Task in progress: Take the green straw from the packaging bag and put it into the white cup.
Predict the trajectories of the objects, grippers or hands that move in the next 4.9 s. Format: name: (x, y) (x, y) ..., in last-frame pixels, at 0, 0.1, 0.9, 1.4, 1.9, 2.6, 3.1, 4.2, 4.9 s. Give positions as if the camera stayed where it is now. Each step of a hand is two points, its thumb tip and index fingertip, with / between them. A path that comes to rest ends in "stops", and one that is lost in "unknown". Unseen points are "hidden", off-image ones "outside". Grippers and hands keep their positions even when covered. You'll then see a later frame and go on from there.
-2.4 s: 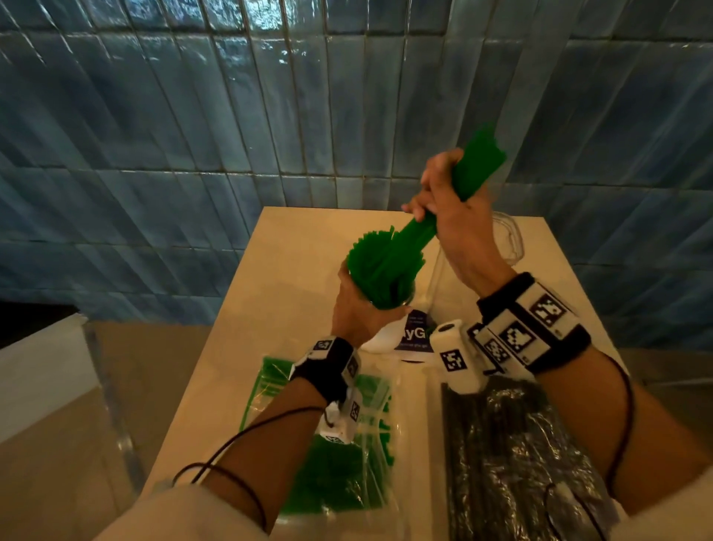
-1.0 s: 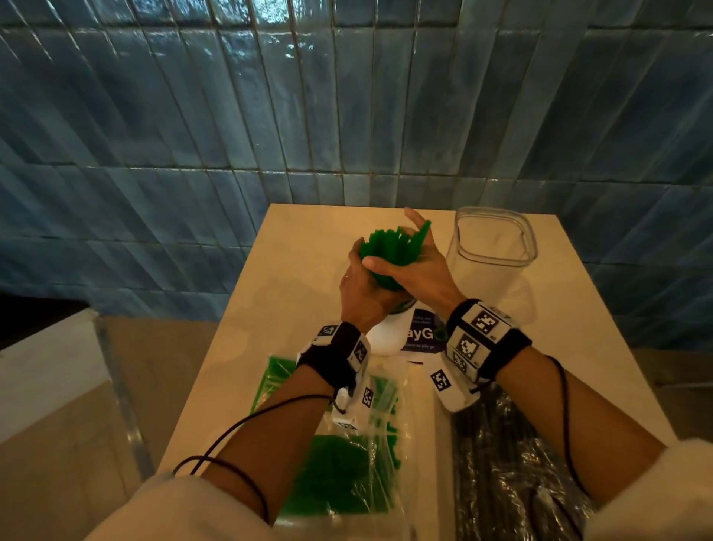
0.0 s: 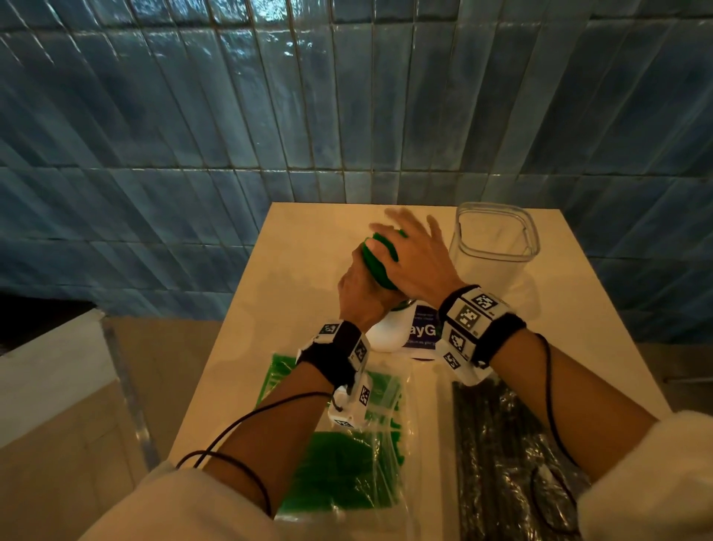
clear packaging bag for green straws: (340, 446) (340, 446) (340, 446) (322, 438) (330, 443) (337, 441) (339, 432) (345, 441) (345, 441)
bunch of green straws: hidden hidden hidden hidden hidden hidden (348, 397) (458, 413) (410, 366)
left hand: (416, 287)/(370, 249) (418, 287)/(371, 246) (401, 319)/(339, 272) (373, 420)/(371, 431) (379, 408)/(376, 425) (388, 413)/(384, 424) (391, 477)/(335, 392) (445, 455)/(416, 371) (421, 381)/(417, 403)
right hand: (372, 240)/(373, 220) (374, 234)/(390, 211) (410, 270)/(417, 247) (374, 427)/(355, 400) (360, 404)/(360, 397) (371, 404)/(369, 403) (376, 419)/(377, 420) (466, 448)/(476, 412) (408, 365)/(423, 268)

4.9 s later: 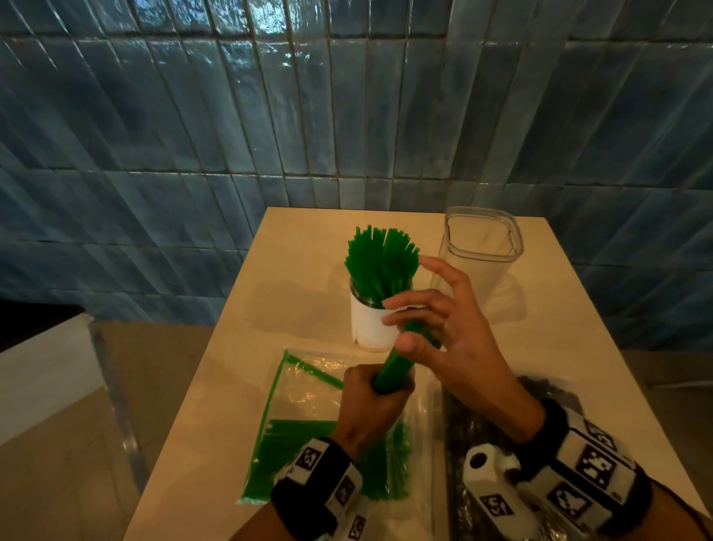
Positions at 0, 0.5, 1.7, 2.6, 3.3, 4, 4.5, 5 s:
bunch of green straws: (401, 359) (443, 330) (404, 257) hidden hidden hidden hidden hidden
bunch of green straws: hidden hidden hidden hidden hidden (333, 416) (336, 410) (393, 407)
left hand: (411, 374)/(407, 394) (333, 335)/(399, 348) (412, 305)/(360, 255) (412, 293)/(356, 258) (379, 433)/(368, 434) (376, 414)/(372, 431) (374, 417)/(367, 432) (372, 403)/(332, 384)
right hand: (397, 346)/(413, 261) (454, 290)/(440, 330) (378, 243)/(400, 220) (350, 250)/(364, 226) (411, 435)/(397, 431) (372, 428)/(375, 426) (369, 432)/(372, 429) (395, 425)/(410, 425)

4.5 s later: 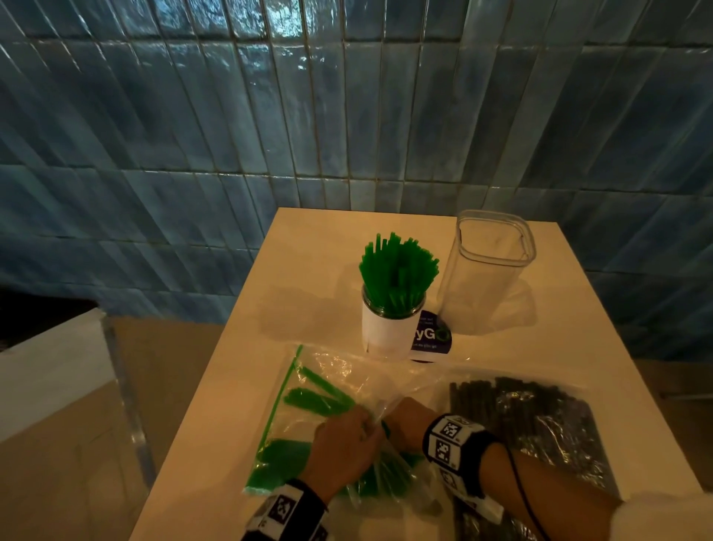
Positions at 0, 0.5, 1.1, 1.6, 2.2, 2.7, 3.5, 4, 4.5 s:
clear packaging bag for green straws: (338, 424) (337, 421) (342, 423) (342, 424) (364, 434) stops
bunch of green straws: (343, 411) (401, 409) (493, 360) (488, 349) (409, 389) (419, 352) (512, 272) (456, 236) (413, 260)
left hand: (382, 418)/(375, 433) (381, 404)/(341, 384) (395, 415)/(351, 397) (402, 435)/(354, 401) (408, 391)/(385, 396) (417, 365)/(414, 391) (377, 327)/(345, 296) (410, 320)/(373, 268) (425, 301)/(374, 245)
right hand: (376, 434)/(379, 431) (403, 427)/(418, 427) (505, 378)/(512, 347) (507, 362)/(499, 336) (419, 408)/(422, 384) (415, 333)/(469, 257) (520, 226)/(489, 241) (420, 222)/(410, 219) (389, 245)/(415, 213)

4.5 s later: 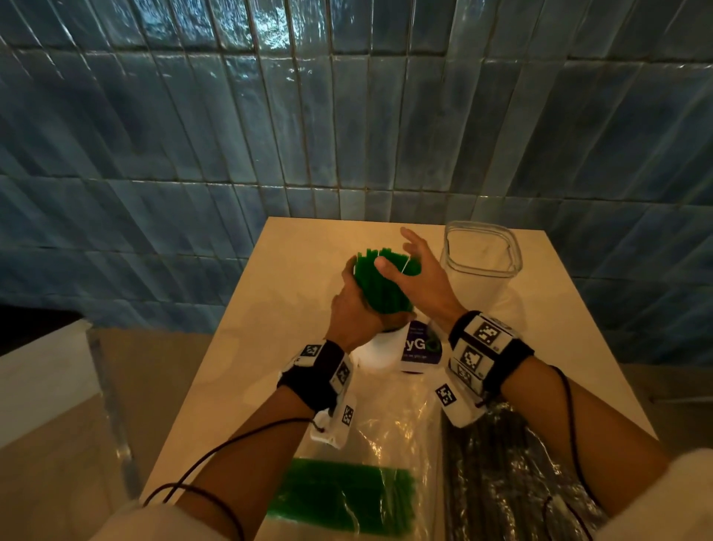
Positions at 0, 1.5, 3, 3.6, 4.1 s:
clear packaging bag for green straws: (356, 448) (341, 446) (337, 446) (354, 441) (354, 441)
bunch of green straws: hidden hidden (402, 446) (457, 422) (410, 388)
left hand: (413, 313)/(362, 256) (381, 441)/(376, 456) (385, 484)/(346, 405) (431, 446)/(410, 374) (408, 394)/(409, 399)
right hand: (376, 257)/(403, 225) (410, 465)/(400, 463) (430, 446)/(457, 448) (466, 447)/(480, 418) (370, 405)/(380, 314)

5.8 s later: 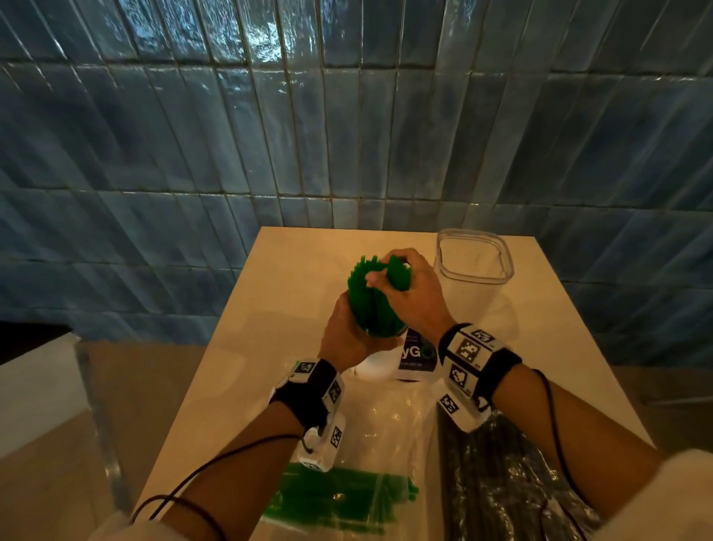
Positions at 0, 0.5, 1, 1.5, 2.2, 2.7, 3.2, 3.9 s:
clear packaging bag for green straws: (354, 446) (354, 446) (354, 446) (344, 450) (367, 465) (357, 474) (343, 446) (336, 450)
left hand: (400, 340)/(362, 292) (410, 330)/(360, 278) (404, 316)/(373, 282) (268, 374)/(251, 373) (305, 407)/(307, 407) (317, 399)/(321, 407) (280, 380)/(285, 380) (354, 521)/(357, 432)
right hand: (363, 269)/(382, 263) (365, 276)/(395, 241) (357, 284)/(368, 254) (433, 430)/(426, 429) (361, 447)/(351, 423) (353, 421)/(341, 410) (377, 481)/(369, 465) (381, 498)/(384, 486)

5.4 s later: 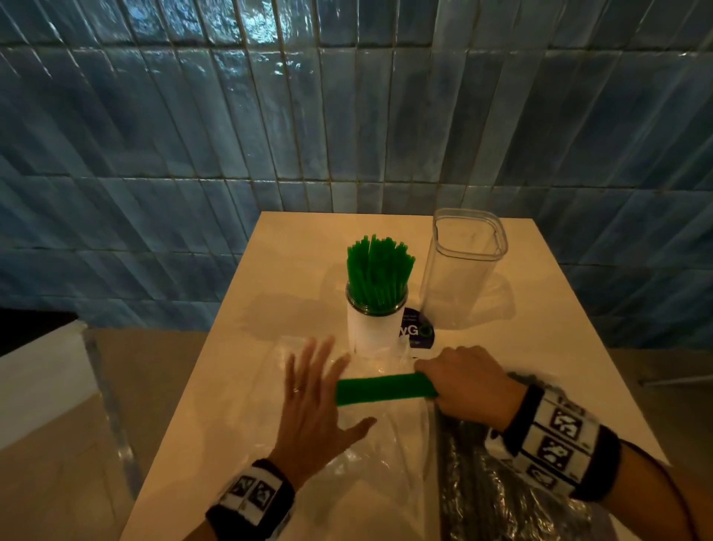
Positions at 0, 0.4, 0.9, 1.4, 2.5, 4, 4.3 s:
bunch of green straws: (401, 386) (387, 376) (415, 331) (426, 317) (445, 268) hidden hidden
left hand: (377, 419)/(348, 353) (381, 390)/(371, 400) (423, 379)/(417, 349) (329, 319)/(384, 342) (351, 315)/(359, 315) (399, 311)/(354, 267) (401, 309)/(358, 268)
right hand: (425, 385)/(417, 371) (366, 380)/(374, 349) (360, 349)/(379, 346) (421, 281)/(415, 312) (421, 262)/(418, 279) (364, 234)/(367, 193) (375, 249)/(376, 221)

